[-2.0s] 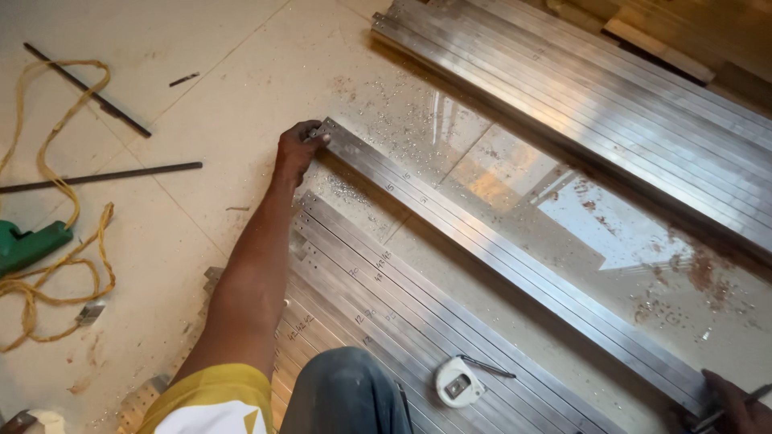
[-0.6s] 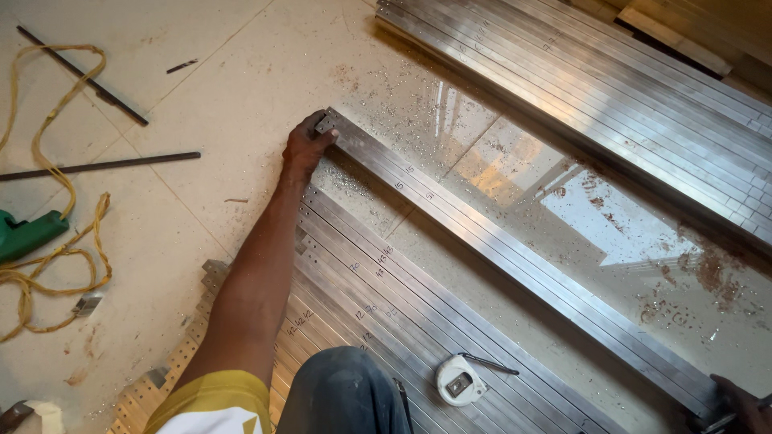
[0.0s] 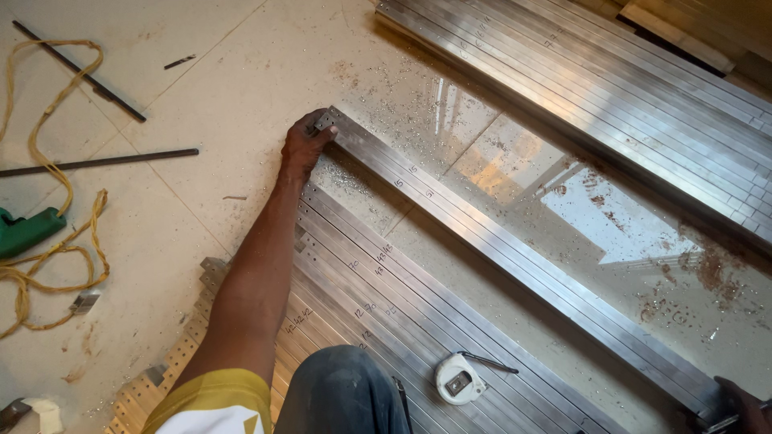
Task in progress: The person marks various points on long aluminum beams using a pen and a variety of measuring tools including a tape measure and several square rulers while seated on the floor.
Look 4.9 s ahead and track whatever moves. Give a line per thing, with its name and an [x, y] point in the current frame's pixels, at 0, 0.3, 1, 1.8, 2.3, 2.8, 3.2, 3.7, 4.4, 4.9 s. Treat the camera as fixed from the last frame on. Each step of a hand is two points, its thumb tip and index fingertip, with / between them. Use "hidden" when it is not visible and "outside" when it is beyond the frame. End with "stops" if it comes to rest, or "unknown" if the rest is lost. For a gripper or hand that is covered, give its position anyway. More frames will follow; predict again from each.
blue-capped marker pen: [731, 420] [730, 422] [720, 419] [701, 401] [730, 375] [723, 362] [753, 367] outside outside outside
dark metal try square: hidden hidden hidden outside outside [660, 347] [663, 337] [682, 347] stops
left hand: [338, 131]/[326, 112] [339, 129]/[328, 111] [342, 129]/[327, 118] [340, 131]/[335, 108] [578, 408]/[597, 420] [634, 309]/[636, 312] [677, 328]/[693, 295] [668, 350]/[733, 339] [671, 354]/[736, 346] [673, 345]/[736, 350]
right hand: [683, 393]/[708, 357] [684, 395]/[708, 360] [686, 399]/[718, 369] [698, 397]/[731, 365] [698, 373]/[732, 344] [701, 368]/[723, 331] [736, 369]/[764, 323] outside outside outside

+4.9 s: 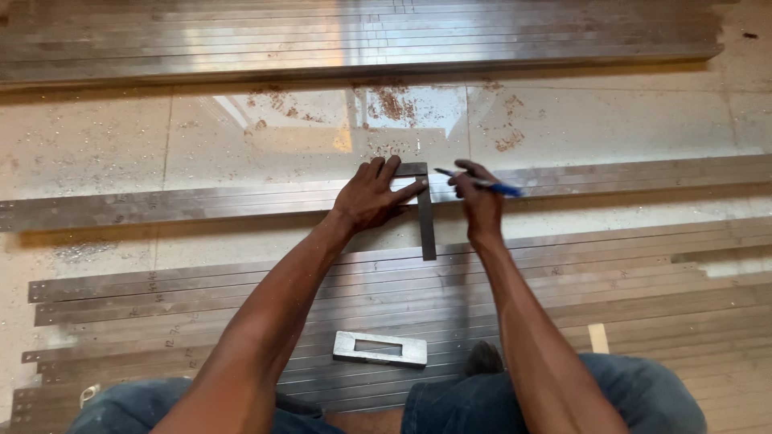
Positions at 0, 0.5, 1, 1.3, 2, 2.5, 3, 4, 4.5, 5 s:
blue-capped marker pen: [480, 183] [461, 206] [503, 248] [453, 270] [438, 345] [508, 241] [516, 241] [476, 369] outside outside
dark metal try square: [425, 203] [429, 198] [416, 206] [425, 251] [430, 347] [448, 349] stops
slotted aluminum marking template: [380, 350] [380, 350] [380, 350] [380, 350] [418, 338] [487, 250] [484, 242] [464, 394] outside outside
long aluminum beam: [434, 177] [434, 177] [434, 177] [434, 177] [434, 177] [424, 182] [431, 179] [414, 415] outside outside
left hand: [407, 204]/[430, 181] [412, 203]/[432, 178] [407, 192]/[405, 158] [397, 301]/[385, 260] [412, 341]/[408, 309] [417, 184]/[409, 179] [418, 174]/[401, 181] outside/[356, 412] outside outside
right hand: [457, 171]/[454, 159] [445, 199]/[444, 191] [476, 227]/[479, 204] [432, 278]/[417, 263] [439, 353]/[410, 294] [494, 252]/[508, 213] [488, 234]/[508, 207] [459, 386]/[430, 371] outside outside

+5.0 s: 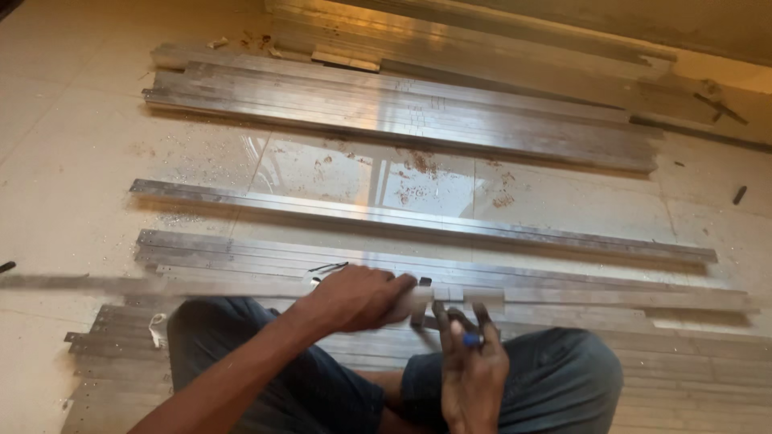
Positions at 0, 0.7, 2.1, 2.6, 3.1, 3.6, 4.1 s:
blue-capped marker pen: [467, 336] [442, 224] [439, 222] [448, 208] [456, 218] [450, 220] [473, 213]
slotted aluminum marking template: [449, 300] [404, 218] [408, 220] stops
long aluminum beam: [422, 297] [396, 211] [397, 203] stops
left hand: [415, 315]/[401, 291] [393, 226]/[382, 214] [393, 218]/[386, 220] stops
right hand: [459, 326]/[470, 304] [439, 231]/[424, 213] [429, 233]/[420, 220] [430, 208]/[432, 195] [430, 213]/[429, 215] [423, 216]/[422, 214] [444, 206]/[440, 204]

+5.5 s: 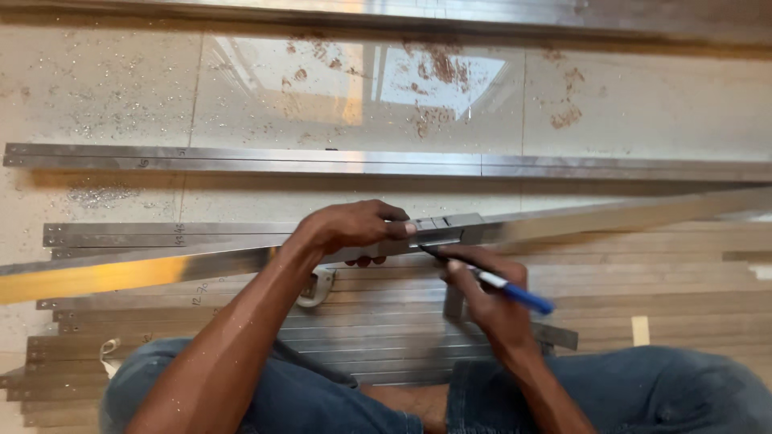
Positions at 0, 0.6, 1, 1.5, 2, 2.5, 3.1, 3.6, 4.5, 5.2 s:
blue-capped marker pen: [486, 277] [471, 284] [462, 292] [496, 273] [472, 268] [523, 257] [558, 232] [550, 220] [528, 198] [478, 150]
slotted aluminum marking template: [434, 230] [438, 233] [437, 232] [434, 232] [434, 226] [429, 219] [428, 104] [437, 82] [487, 144] [446, 143]
long aluminum beam: [422, 236] [421, 238] [420, 237] [418, 238] [415, 234] [415, 224] [412, 105] [420, 85] [414, 91] [414, 91]
long aluminum beam: [425, 158] [425, 158] [425, 158] [425, 158] [425, 158] [425, 158] [425, 158] [425, 158] [425, 158] [404, 158]
left hand: [416, 229]/[408, 237] [419, 227]/[412, 235] [418, 226]/[410, 232] [417, 226]/[406, 235] [418, 226]/[405, 230] [413, 220]/[401, 208] [400, 119]/[395, 100] [413, 97]/[404, 81] [496, 181]/[493, 172] [399, 149]/[385, 156]
right hand: [454, 260]/[444, 249] [439, 265]/[432, 247] [441, 268]/[433, 250] [473, 250]/[471, 237] [440, 260]/[430, 246] [490, 231]/[482, 219] [533, 201]/[527, 181] [525, 192]/[518, 177] [499, 178]/[535, 147] [467, 154]/[454, 136]

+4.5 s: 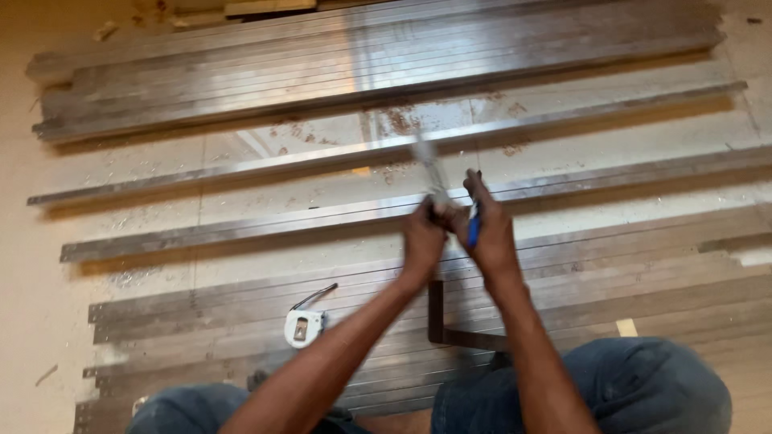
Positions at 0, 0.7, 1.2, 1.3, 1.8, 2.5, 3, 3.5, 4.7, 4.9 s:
blue-capped marker pen: [474, 217] [440, 185] [455, 199] [443, 226] [433, 263] [494, 238] [478, 242] [443, 262] [456, 276] [444, 276]
slotted aluminum marking template: [433, 178] [411, 184] [416, 195] [415, 224] [406, 274] [398, 247] [396, 242] [401, 244] stops
long aluminum beam: [396, 203] [381, 204] [380, 200] [388, 231] [394, 278] [390, 250] [389, 247] [391, 247] [399, 248] [399, 248]
left hand: [452, 208]/[451, 201] [370, 197]/[362, 205] [366, 214]/[329, 215] [393, 232]/[362, 209] [392, 293]/[366, 310] [380, 259]/[354, 277] [377, 255]/[353, 272] [382, 255]/[356, 273] [387, 256]/[357, 277] [389, 257]/[356, 277]
right hand: [443, 205]/[471, 173] [432, 190]/[417, 177] [448, 201]/[435, 189] [437, 227]/[424, 219] [429, 282]/[412, 244] [464, 223]/[454, 216] [442, 237]/[435, 227] [408, 257]/[405, 246] [422, 256]/[419, 247] [415, 258]/[414, 249]

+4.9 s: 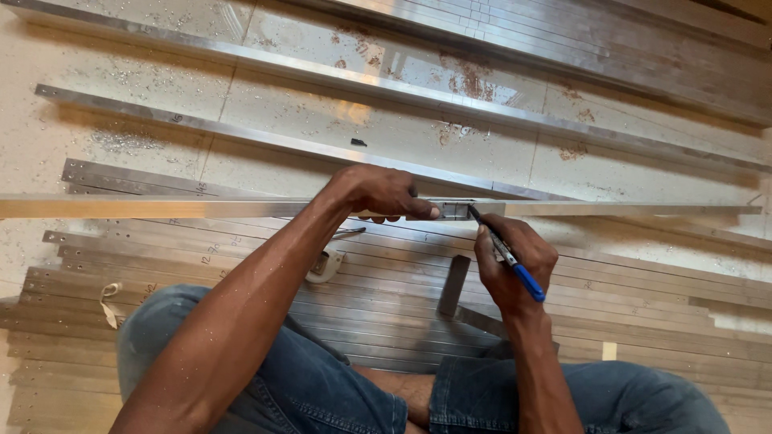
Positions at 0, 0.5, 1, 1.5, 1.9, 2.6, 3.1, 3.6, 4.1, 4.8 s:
blue-capped marker pen: [507, 253] [505, 251] [549, 195] [509, 182] [507, 185] [533, 187] [519, 179] [540, 171] [508, 198] [589, 168]
slotted aluminum marking template: [457, 210] [457, 208] [461, 192] [455, 186] [454, 187] [461, 187] [457, 185] [461, 184] [451, 186] [581, 135]
long aluminum beam: [442, 210] [442, 208] [445, 187] [445, 181] [444, 182] [445, 182] [444, 182] [444, 182] [441, 181] [444, 124]
left hand: [442, 215]/[397, 223] [442, 215]/[396, 221] [438, 208]/[408, 186] [438, 203]/[413, 177] [437, 203]/[413, 176] [436, 203]/[412, 176] [436, 202]/[416, 175] [437, 204]/[416, 175] [438, 202]/[415, 176] [397, 121]/[405, 119]
right hand: [482, 226]/[483, 217] [486, 223]/[483, 218] [508, 185]/[508, 171] [472, 179]/[468, 177] [472, 183]/[466, 179] [508, 183]/[506, 177] [484, 178]/[480, 179] [517, 175]/[514, 171] [474, 186]/[471, 174] [573, 156]/[579, 137]

